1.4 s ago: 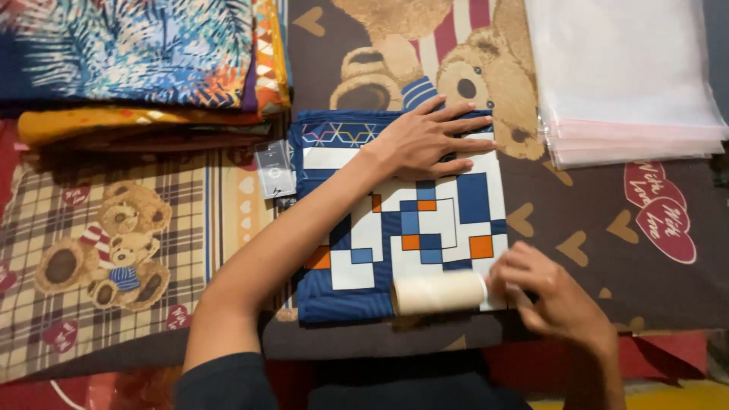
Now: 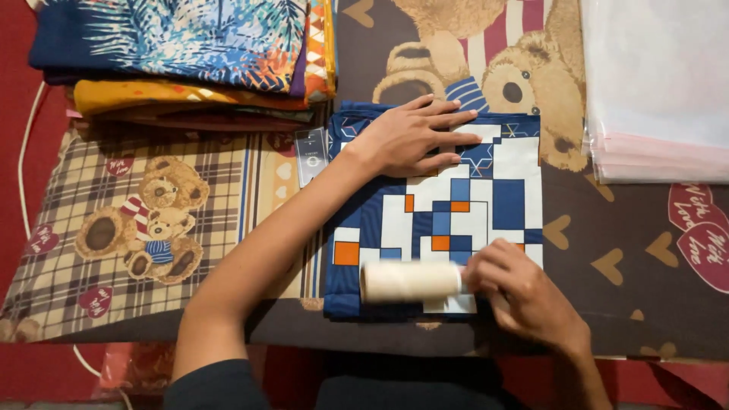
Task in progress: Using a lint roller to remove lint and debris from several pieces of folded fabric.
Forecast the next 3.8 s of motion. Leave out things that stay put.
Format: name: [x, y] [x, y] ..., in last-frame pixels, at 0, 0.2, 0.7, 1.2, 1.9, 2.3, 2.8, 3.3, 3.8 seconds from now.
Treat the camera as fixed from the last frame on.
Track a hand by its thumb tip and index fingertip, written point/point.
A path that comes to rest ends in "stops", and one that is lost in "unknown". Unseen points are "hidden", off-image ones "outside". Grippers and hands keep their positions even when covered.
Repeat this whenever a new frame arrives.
white lint roller: [425, 280] [423, 295] [421, 277] [390, 283] [550, 204] [585, 187] [569, 194] stops
left hand: [459, 163]/[482, 138] [458, 161]/[482, 137] [460, 161]/[483, 137] [456, 145]/[480, 128] [438, 130]/[449, 104] [391, 165]/[380, 115] [380, 133]/[374, 116] unknown
right hand: [484, 282]/[476, 289] [484, 292]/[468, 299] [474, 280]/[472, 289] [454, 285]/[435, 284] [570, 246]/[576, 234] [601, 205]/[630, 191] [496, 143]/[497, 124] unknown

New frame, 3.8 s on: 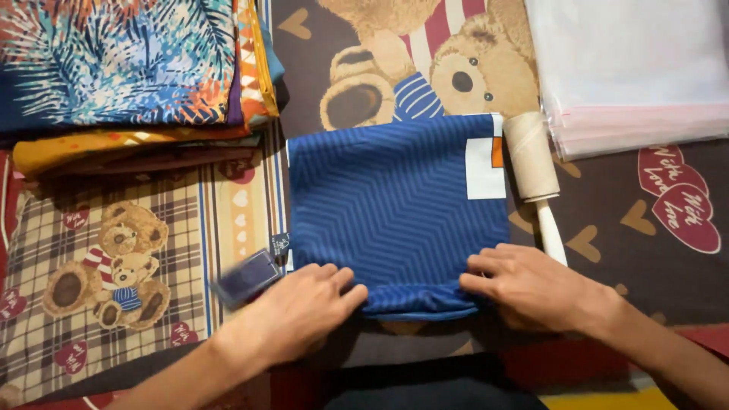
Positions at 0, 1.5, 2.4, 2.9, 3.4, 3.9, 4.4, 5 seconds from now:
white lint roller: [535, 173] [529, 173] [475, 131] [477, 136] [475, 101] [476, 94] [442, 105] [436, 121]
left hand: [334, 313]/[348, 299] [444, 243]/[468, 187] [465, 290]/[499, 239] [467, 289]/[501, 238] [467, 288]/[501, 239] [467, 286]/[500, 238] [456, 271]/[487, 226] [456, 270]/[487, 226]
right hand: [502, 296]/[473, 289] [523, 222]/[553, 212] [522, 133]/[520, 127] [528, 134]/[516, 129] [515, 128]/[513, 108] [511, 116]/[511, 103] [477, 117]/[482, 116] [475, 125]/[476, 125]

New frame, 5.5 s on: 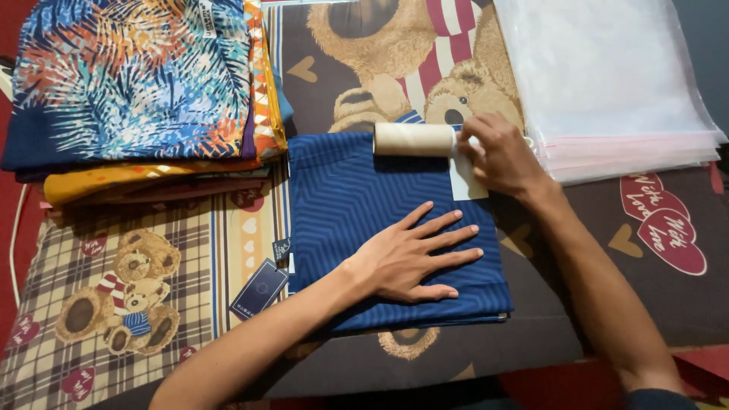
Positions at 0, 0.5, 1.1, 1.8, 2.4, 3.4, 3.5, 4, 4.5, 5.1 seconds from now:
white lint roller: [429, 140] [420, 134] [387, 165] [379, 169] [342, 139] [346, 176] [344, 153] [345, 141] [350, 178] [348, 228]
left hand: [456, 295]/[483, 252] [448, 282]/[471, 239] [429, 277]/[450, 231] [430, 276]/[450, 231] [428, 281]/[450, 241] [430, 282]/[450, 240] [430, 282]/[450, 240] [431, 285]/[450, 245] [429, 332]/[464, 288] [428, 330]/[460, 287]
right hand: [466, 147]/[466, 147] [456, 151]/[456, 145] [427, 157]/[423, 160] [421, 160]/[416, 167] [385, 144]/[380, 148] [392, 167]/[385, 170] [389, 154]/[381, 157] [391, 152]/[383, 149] [400, 179]/[392, 185] [396, 212]/[390, 221]

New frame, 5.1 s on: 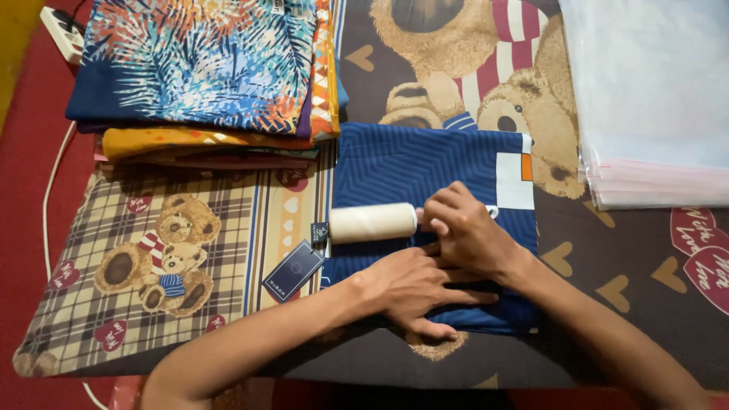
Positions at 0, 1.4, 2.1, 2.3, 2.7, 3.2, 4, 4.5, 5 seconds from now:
white lint roller: [387, 221] [437, 199] [439, 214] [440, 171] [442, 178] [447, 198] [451, 200] [508, 207] [498, 220]
left hand: [456, 335]/[494, 297] [460, 336]/[502, 311] [459, 335]/[503, 309] [461, 336]/[504, 311] [460, 335]/[502, 309] [459, 334]/[502, 309] [459, 334]/[501, 309] [486, 345]/[521, 312] [486, 339]/[521, 313]
right hand: [438, 212]/[431, 220] [490, 203]/[479, 206] [492, 214]/[483, 219] [491, 184]/[481, 188] [497, 191]/[486, 191] [500, 206]/[489, 206] [500, 210]/[492, 206] [559, 218]/[546, 208] [550, 223]/[542, 224]

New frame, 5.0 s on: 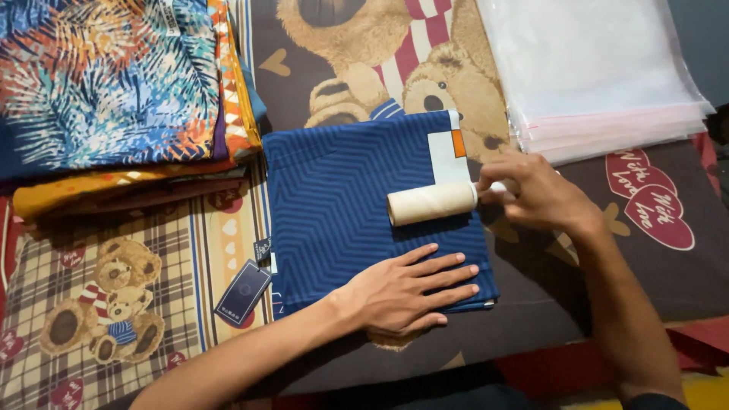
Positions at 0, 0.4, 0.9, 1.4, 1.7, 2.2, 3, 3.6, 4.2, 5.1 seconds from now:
white lint roller: [445, 200] [444, 196] [441, 164] [457, 169] [474, 170] [475, 165] [479, 184] [474, 205] [473, 249] [474, 209]
left hand: [446, 323]/[477, 290] [446, 318]/[477, 292] [446, 320]/[479, 293] [445, 318]/[479, 296] [446, 319]/[479, 295] [446, 319]/[479, 295] [432, 267]/[452, 258] [435, 172]/[461, 157] stops
right hand: [494, 194]/[486, 196] [491, 192]/[485, 192] [493, 176]/[480, 175] [504, 177]/[494, 171] [526, 183]/[511, 177] [525, 181]/[512, 172] [523, 196]/[517, 183] [526, 219]/[517, 222] [524, 242]/[520, 247] [521, 221]/[509, 212]

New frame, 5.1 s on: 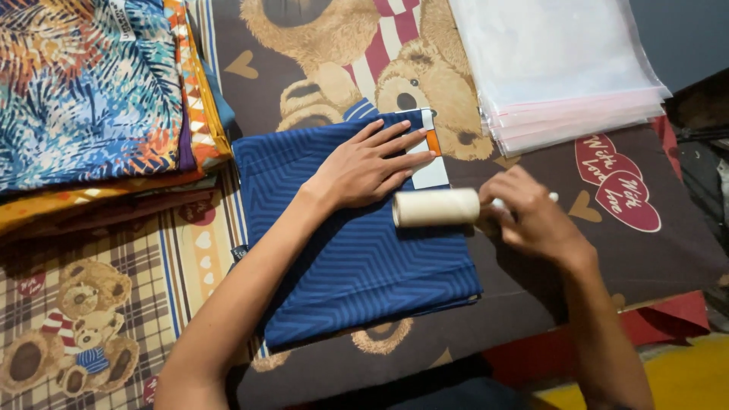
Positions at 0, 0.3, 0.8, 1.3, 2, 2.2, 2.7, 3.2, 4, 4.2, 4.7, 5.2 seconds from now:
white lint roller: [450, 206] [456, 243] [452, 211] [409, 197] [412, 257] [402, 216] [408, 256] [370, 228] [363, 237] [366, 264] [335, 223] [323, 229]
left hand: [410, 176]/[435, 154] [409, 177]/[435, 156] [411, 175]/[435, 158] [394, 159]/[410, 141] [394, 162]/[409, 139] [394, 161]/[409, 139] [393, 163]/[408, 140] [363, 153]/[377, 135] [365, 152]/[380, 134] [364, 151]/[379, 134] [349, 146]/[358, 133] [336, 150]/[347, 137]
right hand: [496, 215]/[483, 207] [499, 241]/[487, 237] [489, 220]/[490, 225] [450, 202]/[448, 204] [453, 244]/[450, 252] [442, 221]/[442, 225] [449, 246]/[444, 252] [414, 224]/[407, 229] [406, 235]/[400, 245] [410, 251]/[404, 262] [379, 223]/[378, 230] [366, 228]/[365, 238]

